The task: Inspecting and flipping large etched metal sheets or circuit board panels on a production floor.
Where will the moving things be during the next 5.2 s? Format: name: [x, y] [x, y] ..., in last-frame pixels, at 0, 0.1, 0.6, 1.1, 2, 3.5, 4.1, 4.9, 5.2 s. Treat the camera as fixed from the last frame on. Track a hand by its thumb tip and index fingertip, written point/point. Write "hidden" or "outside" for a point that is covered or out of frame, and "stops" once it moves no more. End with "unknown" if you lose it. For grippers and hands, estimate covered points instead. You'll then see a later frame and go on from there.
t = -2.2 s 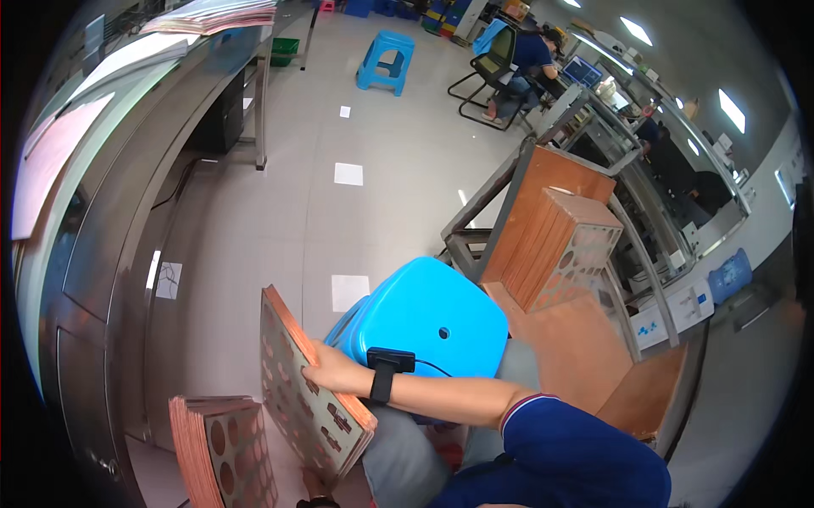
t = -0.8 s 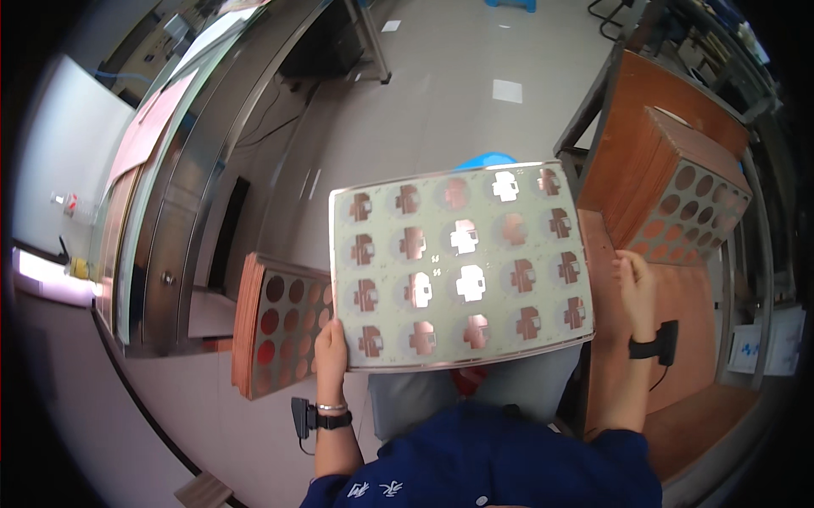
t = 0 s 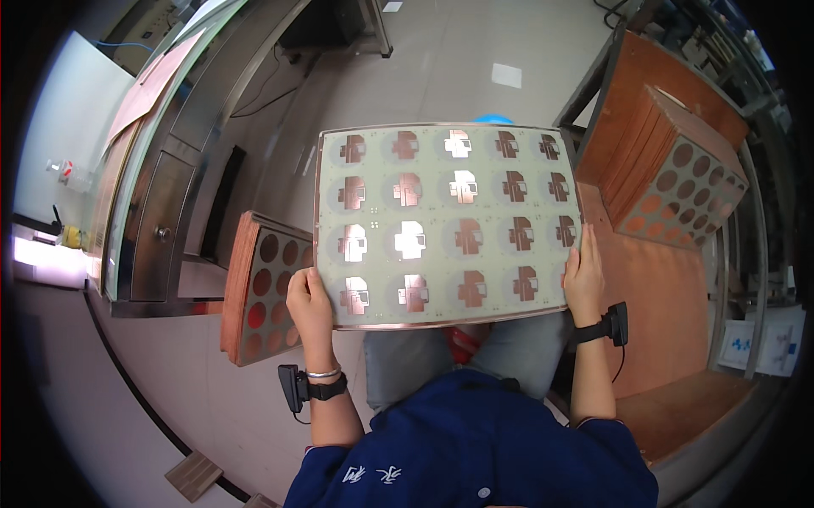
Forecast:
pale green copper-patterned panel: [445, 221] [445, 216] [459, 226] [452, 190] [448, 199] [464, 234] [465, 224] [476, 223] [478, 218]
left hand: [310, 272]/[318, 277] [304, 271]/[314, 276] [282, 283]/[304, 289] [252, 280]/[276, 238] [327, 280]/[341, 247] [335, 264]/[342, 247] [341, 285]/[344, 259] [338, 288]/[345, 260] [299, 284]/[346, 246]
right hand: [575, 251]/[589, 226] [579, 249]/[593, 224] [619, 256]/[610, 233] [600, 255]/[581, 235] [627, 239]/[608, 209] [606, 208]/[587, 183] [605, 228]/[592, 196] [617, 225]/[597, 197] [603, 216]/[582, 201]

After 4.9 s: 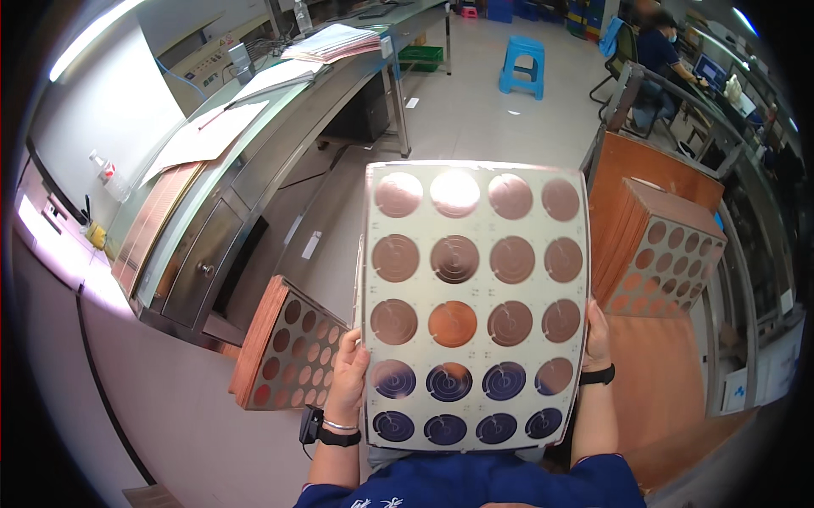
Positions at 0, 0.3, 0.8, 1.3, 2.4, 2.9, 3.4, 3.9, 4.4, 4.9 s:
pale green copper-patterned panel: [477, 309] [478, 307] [460, 285] [499, 374] [658, 266] [676, 344] [670, 262] stops
left hand: [362, 350]/[368, 329] [331, 340]/[372, 317] [330, 340]/[339, 322] [331, 351]/[333, 345] [511, 332]/[517, 305] [410, 338]/[419, 332] [360, 330]/[366, 321] [345, 329]/[347, 323] [331, 326]/[338, 317] [332, 322]/[348, 308]
right hand: [592, 302]/[575, 282] [582, 297]/[565, 287] [651, 293]/[635, 274] [664, 298]/[648, 279] [661, 356]/[669, 335] [690, 369]/[698, 361] [641, 271]/[642, 262] [547, 317]/[553, 294] [564, 310]/[567, 288] [605, 297]/[590, 291]

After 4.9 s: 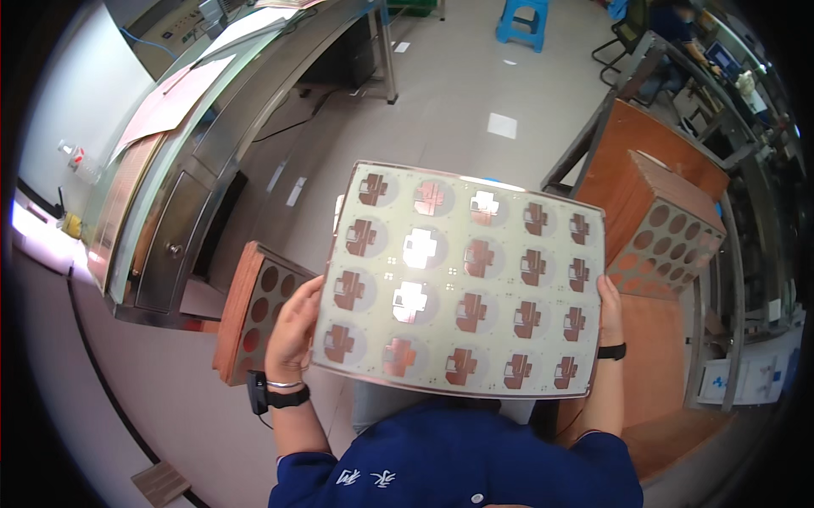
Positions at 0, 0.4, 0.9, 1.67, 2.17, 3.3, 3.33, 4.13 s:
pale green copper-patterned panel: [464, 279] [448, 197] [461, 248] [492, 245] [521, 319] [507, 256] [506, 256] [492, 233]
left hand: [307, 299]/[325, 280] [374, 289]/[382, 263] [353, 285]/[372, 269] [346, 284]/[368, 268] [351, 256]/[347, 240] [352, 261]/[365, 238] [352, 262]/[365, 239] [356, 296]/[353, 265]
right hand: [600, 275]/[585, 266] [570, 289]/[562, 269] [600, 280]/[579, 272] [616, 247]/[601, 234] [652, 228]/[638, 216] [604, 247]/[596, 226] [605, 247]/[596, 226] [602, 265]/[605, 235]

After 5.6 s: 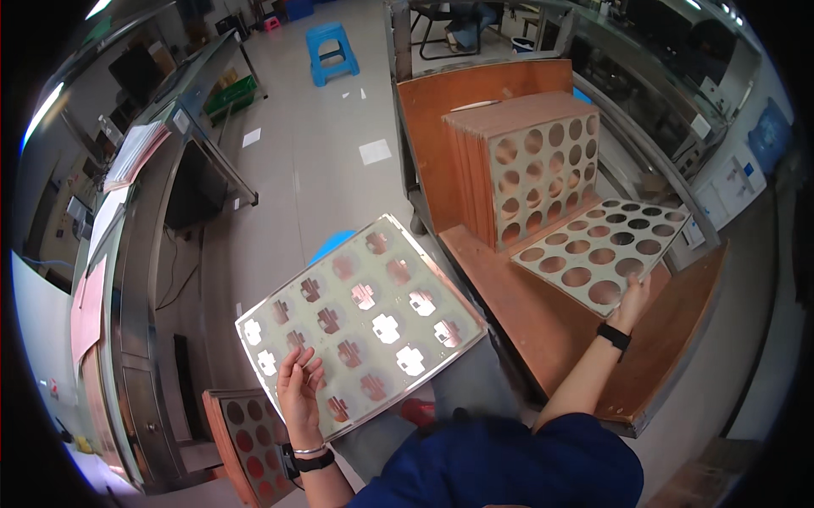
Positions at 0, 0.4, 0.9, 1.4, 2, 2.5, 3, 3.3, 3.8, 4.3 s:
pale green copper-patterned panel: [600, 248] [560, 196] [531, 179] stops
pale green copper-patterned panel: [359, 323] [359, 323] [344, 333] [336, 337] [350, 341] [292, 300] [319, 322] [309, 317] [332, 327] [317, 314]
left hand: [297, 365]/[297, 348] [297, 372]/[299, 355] [268, 405]/[264, 395] [262, 405]/[264, 395] [253, 405]/[251, 382] [268, 380]/[273, 356] [262, 392]/[275, 367] [237, 389]/[244, 370] [255, 367]/[242, 359] [239, 366]/[254, 344]
right hand: [632, 269]/[640, 255] [556, 207]/[560, 196] [448, 278]/[442, 257] [436, 296]/[428, 273] [486, 255]/[469, 254] [449, 286]/[433, 273] [443, 248]/[423, 247] [443, 232]/[428, 221] [444, 232]/[430, 211] [440, 232]/[418, 233]

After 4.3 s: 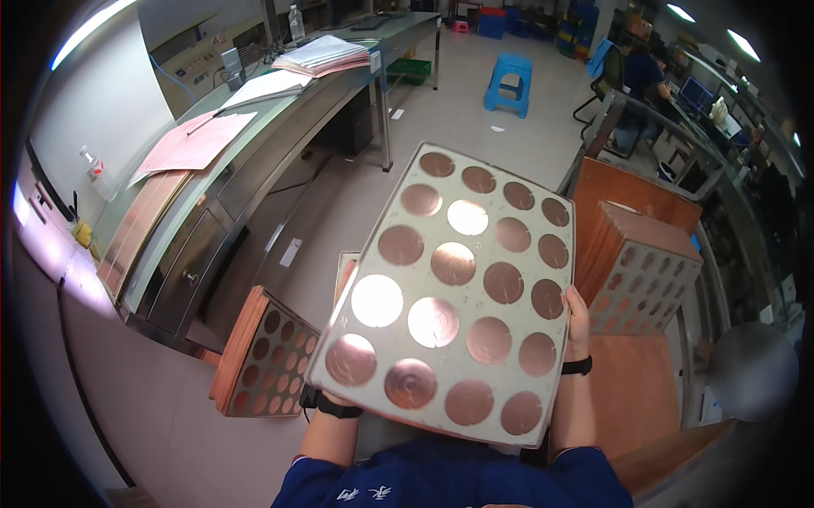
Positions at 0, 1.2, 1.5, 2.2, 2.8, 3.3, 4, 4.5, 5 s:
pale green copper-patterned panel: [455, 290] [434, 274] [430, 292] [471, 329] [486, 319] [529, 251] [652, 361] [641, 291] [642, 284]
pale green copper-patterned panel: [346, 273] [346, 273] [346, 273] [346, 273] [346, 273] [346, 273] [346, 273] [346, 273] [455, 315]
left hand: [354, 288]/[384, 279] [313, 334]/[316, 321] [305, 339]/[305, 326] [327, 326]/[320, 301] [329, 332]/[338, 315] [393, 323]/[393, 299] [416, 349]/[424, 341] [392, 346]/[401, 339] [316, 345]/[320, 338]
right hand: [570, 286]/[554, 278] [607, 314]/[590, 295] [598, 315]/[578, 307] [620, 294]/[598, 274] [615, 298]/[590, 275] [567, 345]/[547, 321] [668, 393]/[676, 384] [667, 336]/[666, 330] [542, 319]/[543, 302]

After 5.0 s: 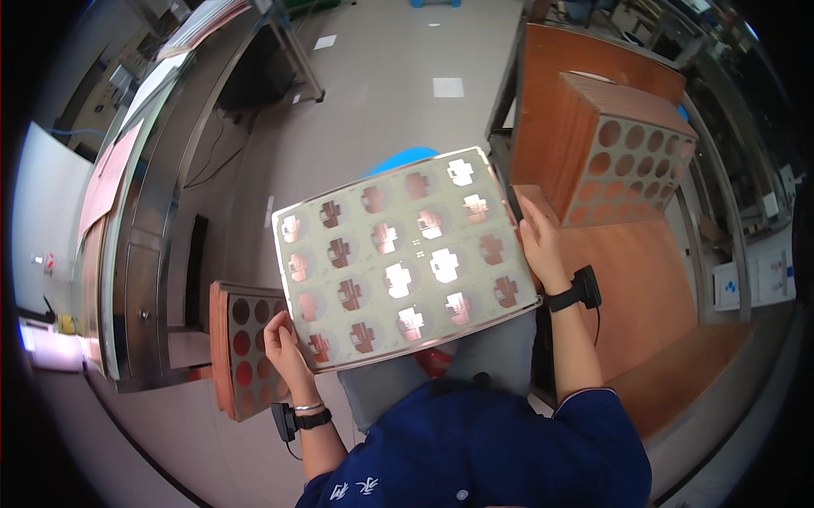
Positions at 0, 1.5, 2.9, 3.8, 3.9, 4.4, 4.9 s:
pale green copper-patterned panel: [404, 255] [408, 261] [381, 248] [382, 170] [416, 268] [430, 233] [426, 227]
left hand: [286, 323]/[288, 312] [234, 325]/[250, 291] [312, 323]/[313, 292] [263, 296]/[256, 276] [273, 293]/[266, 280] [301, 280]/[305, 251] [298, 282]/[301, 258]
right hand: [522, 223]/[519, 203] [574, 223]/[552, 215] [551, 258]/[536, 240] [603, 208]/[598, 175] [606, 201]/[607, 169] [593, 189]/[574, 167] [577, 194]/[564, 173]

